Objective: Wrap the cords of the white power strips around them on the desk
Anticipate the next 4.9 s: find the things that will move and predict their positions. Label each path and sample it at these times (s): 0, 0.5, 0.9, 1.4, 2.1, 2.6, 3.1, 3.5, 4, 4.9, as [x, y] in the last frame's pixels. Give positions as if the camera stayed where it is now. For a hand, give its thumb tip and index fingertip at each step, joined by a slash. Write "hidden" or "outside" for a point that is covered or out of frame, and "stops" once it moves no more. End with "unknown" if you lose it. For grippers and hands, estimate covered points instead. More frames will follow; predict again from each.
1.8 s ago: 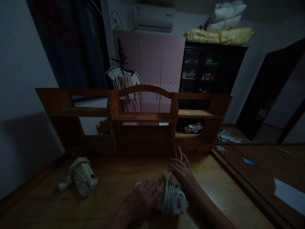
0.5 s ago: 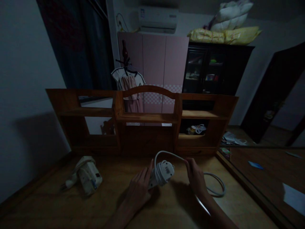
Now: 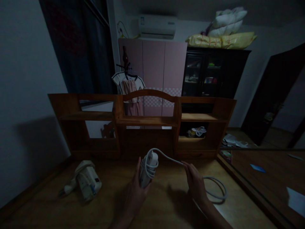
white power strip with blue sockets and grey cord: [147, 172] [132, 177] [138, 177] [147, 183] [164, 194] [163, 195] [157, 189] [145, 172] [151, 178] [163, 194]
left hand: [150, 179]/[139, 160] [139, 171]/[138, 171] [144, 173]/[144, 172] [151, 185]/[154, 184] [167, 208]/[167, 182] [153, 202]/[164, 183] [147, 197]/[160, 175] [146, 179]/[140, 165] [152, 183]/[146, 166] [157, 198]/[161, 177]
right hand: [186, 169]/[183, 164] [189, 168]/[187, 166] [181, 173]/[180, 174] [171, 187]/[167, 170] [179, 184]/[172, 176] [178, 178]/[172, 172] [183, 177]/[177, 170] [174, 185]/[168, 175] [172, 191]/[170, 190] [188, 168]/[184, 169]

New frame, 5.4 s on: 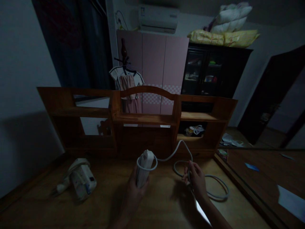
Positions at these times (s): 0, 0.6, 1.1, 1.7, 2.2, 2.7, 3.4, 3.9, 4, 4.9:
white power strip with blue sockets and grey cord: [143, 170] [148, 175] [162, 206] [162, 201] [139, 181] [147, 186] [159, 193] [152, 210] [153, 212] [136, 187]
left hand: [146, 177]/[138, 163] [148, 182]/[141, 163] [158, 211]/[172, 204] [157, 208]/[170, 196] [146, 177]/[144, 172] [148, 181]/[158, 184] [163, 212]/[159, 183] [154, 190]/[166, 194] [154, 194]/[167, 195] unknown
right hand: [191, 163]/[188, 165] [179, 177]/[177, 163] [176, 177]/[170, 166] [186, 171]/[180, 165] [211, 180]/[204, 176] [189, 180]/[184, 167] [167, 168]/[163, 165] [169, 171]/[167, 172] [169, 172]/[167, 173] [166, 182]/[167, 183]

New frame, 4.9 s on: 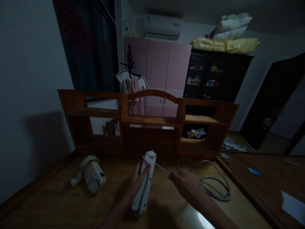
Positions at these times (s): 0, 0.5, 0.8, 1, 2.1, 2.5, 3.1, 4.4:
white power strip with blue sockets and grey cord: [144, 183] [160, 179] [166, 191] [159, 177] [155, 168] [161, 176] [173, 194] [150, 182]
right hand: [172, 178]/[173, 180] [168, 184]/[168, 184] [166, 181]/[166, 176] [162, 163]/[164, 167] [158, 179]/[160, 183] [163, 186]/[164, 182] [167, 189]/[172, 180] [161, 166]/[159, 170]

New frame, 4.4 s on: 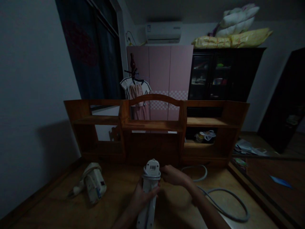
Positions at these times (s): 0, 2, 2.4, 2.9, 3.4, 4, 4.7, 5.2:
white power strip with blue sockets and grey cord: [149, 194] [144, 190] [148, 186] [143, 181] [148, 176] [167, 201] [167, 196] [169, 200]
right hand: [162, 175]/[160, 180] [153, 173]/[158, 171] [156, 169]/[160, 167] [163, 170]/[164, 170] [156, 183]/[156, 183] [167, 183]/[165, 180] [162, 178]/[161, 175] [168, 174]/[168, 172]

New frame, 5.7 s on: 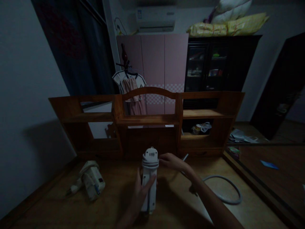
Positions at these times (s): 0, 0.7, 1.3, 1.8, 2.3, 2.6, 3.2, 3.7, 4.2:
left hand: [154, 175]/[147, 167] [150, 173]/[146, 165] [151, 174]/[141, 166] [151, 175]/[143, 166] [152, 176]/[149, 170] stops
right hand: [159, 162]/[161, 167] [150, 167]/[158, 167] [151, 167]/[159, 169] [152, 169]/[159, 171] stops

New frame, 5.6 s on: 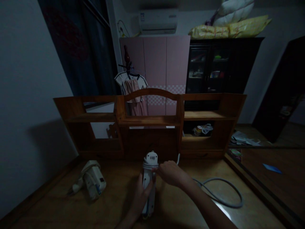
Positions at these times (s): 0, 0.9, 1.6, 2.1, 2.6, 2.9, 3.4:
white power strip with blue sockets and grey cord: [149, 184] [150, 184] [144, 178] [173, 195] [166, 196] [153, 180] [134, 170]
left hand: [153, 176]/[151, 171] [153, 177]/[150, 170] [148, 170]/[143, 167] [168, 206]/[171, 188] [159, 199]/[159, 185] [156, 186]/[149, 172] [140, 165]/[134, 166]
right hand: [155, 171]/[159, 173] [154, 171]/[160, 173] [170, 165]/[171, 168] [168, 179]/[167, 180] [166, 175]/[164, 177] [163, 168]/[165, 175] [159, 171]/[156, 172]

